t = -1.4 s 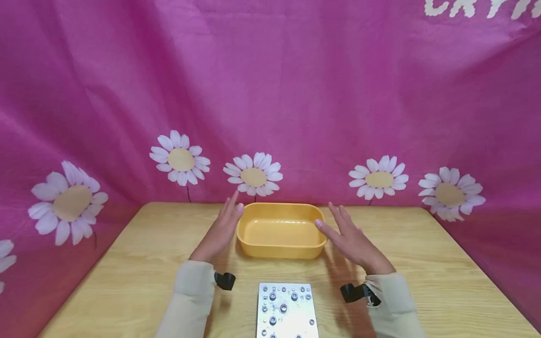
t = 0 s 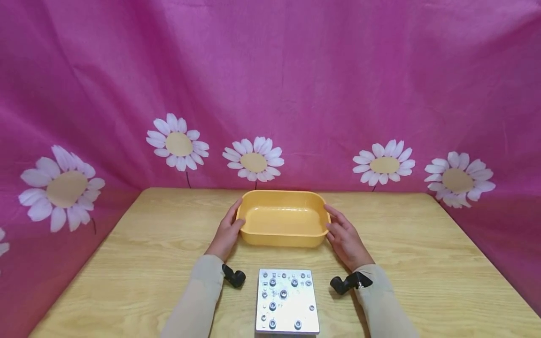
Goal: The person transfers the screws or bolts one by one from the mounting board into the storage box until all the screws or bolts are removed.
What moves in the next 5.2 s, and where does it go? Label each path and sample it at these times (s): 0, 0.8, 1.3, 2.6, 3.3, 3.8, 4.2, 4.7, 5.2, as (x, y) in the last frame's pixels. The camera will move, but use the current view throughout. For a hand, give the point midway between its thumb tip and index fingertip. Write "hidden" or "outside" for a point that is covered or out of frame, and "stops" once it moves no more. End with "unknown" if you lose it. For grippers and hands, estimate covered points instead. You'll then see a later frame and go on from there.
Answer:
small silver screw: (309, 283) (309, 283) (309, 283) hidden hidden hidden hidden hidden (308, 251)
right hand: (327, 212) (324, 219) (322, 218) (310, 268) (311, 277) (311, 276) (310, 273) (313, 267) (313, 246)

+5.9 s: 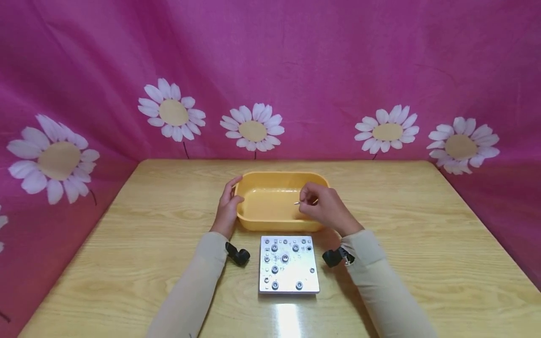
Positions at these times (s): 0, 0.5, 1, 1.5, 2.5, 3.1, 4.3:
small silver screw: (298, 203) (292, 203) (288, 214) stops
right hand: (304, 202) (297, 201) (296, 201) (297, 199) (305, 239) stops

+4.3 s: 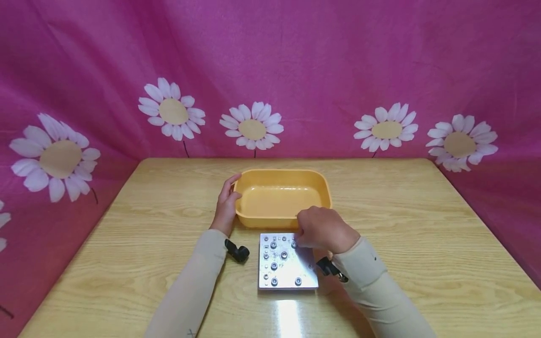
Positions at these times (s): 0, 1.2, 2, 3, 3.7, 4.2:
small silver screw: hidden (300, 234) (295, 202) (278, 214) (278, 214) hidden
right hand: (304, 236) (305, 231) (299, 201) (288, 202) (287, 218) (287, 233)

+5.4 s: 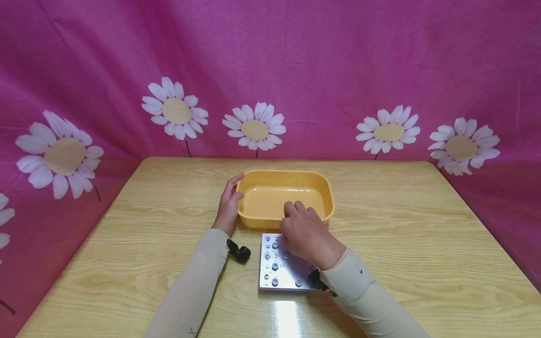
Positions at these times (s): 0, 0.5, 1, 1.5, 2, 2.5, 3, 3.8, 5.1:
small silver screw: hidden hidden hidden hidden hidden hidden (288, 228) (290, 215) (291, 215)
right hand: (287, 234) (287, 233) (288, 234) (288, 234) (288, 234) (289, 232) (289, 227) (295, 206) (295, 198)

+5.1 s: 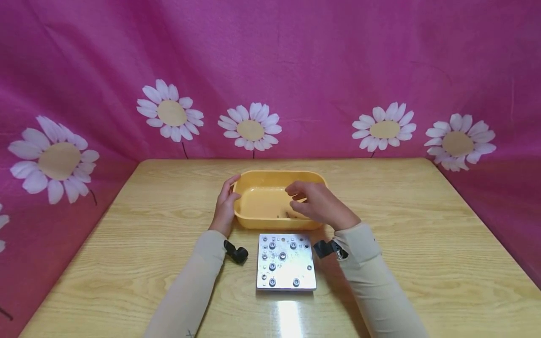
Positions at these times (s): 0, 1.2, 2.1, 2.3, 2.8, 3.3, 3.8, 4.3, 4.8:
right hand: (291, 198) (268, 224) (267, 234) stops

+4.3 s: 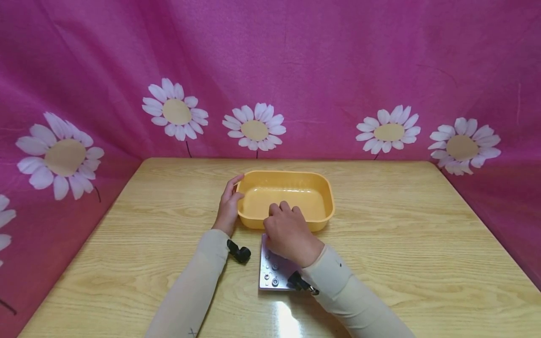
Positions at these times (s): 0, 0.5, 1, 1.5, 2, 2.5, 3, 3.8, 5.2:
small silver screw: hidden hidden hidden hidden hidden hidden (275, 220) (284, 211) hidden
right hand: (271, 231) (272, 231) (271, 230) (271, 230) (271, 230) (273, 229) (279, 218) (289, 203) (286, 205)

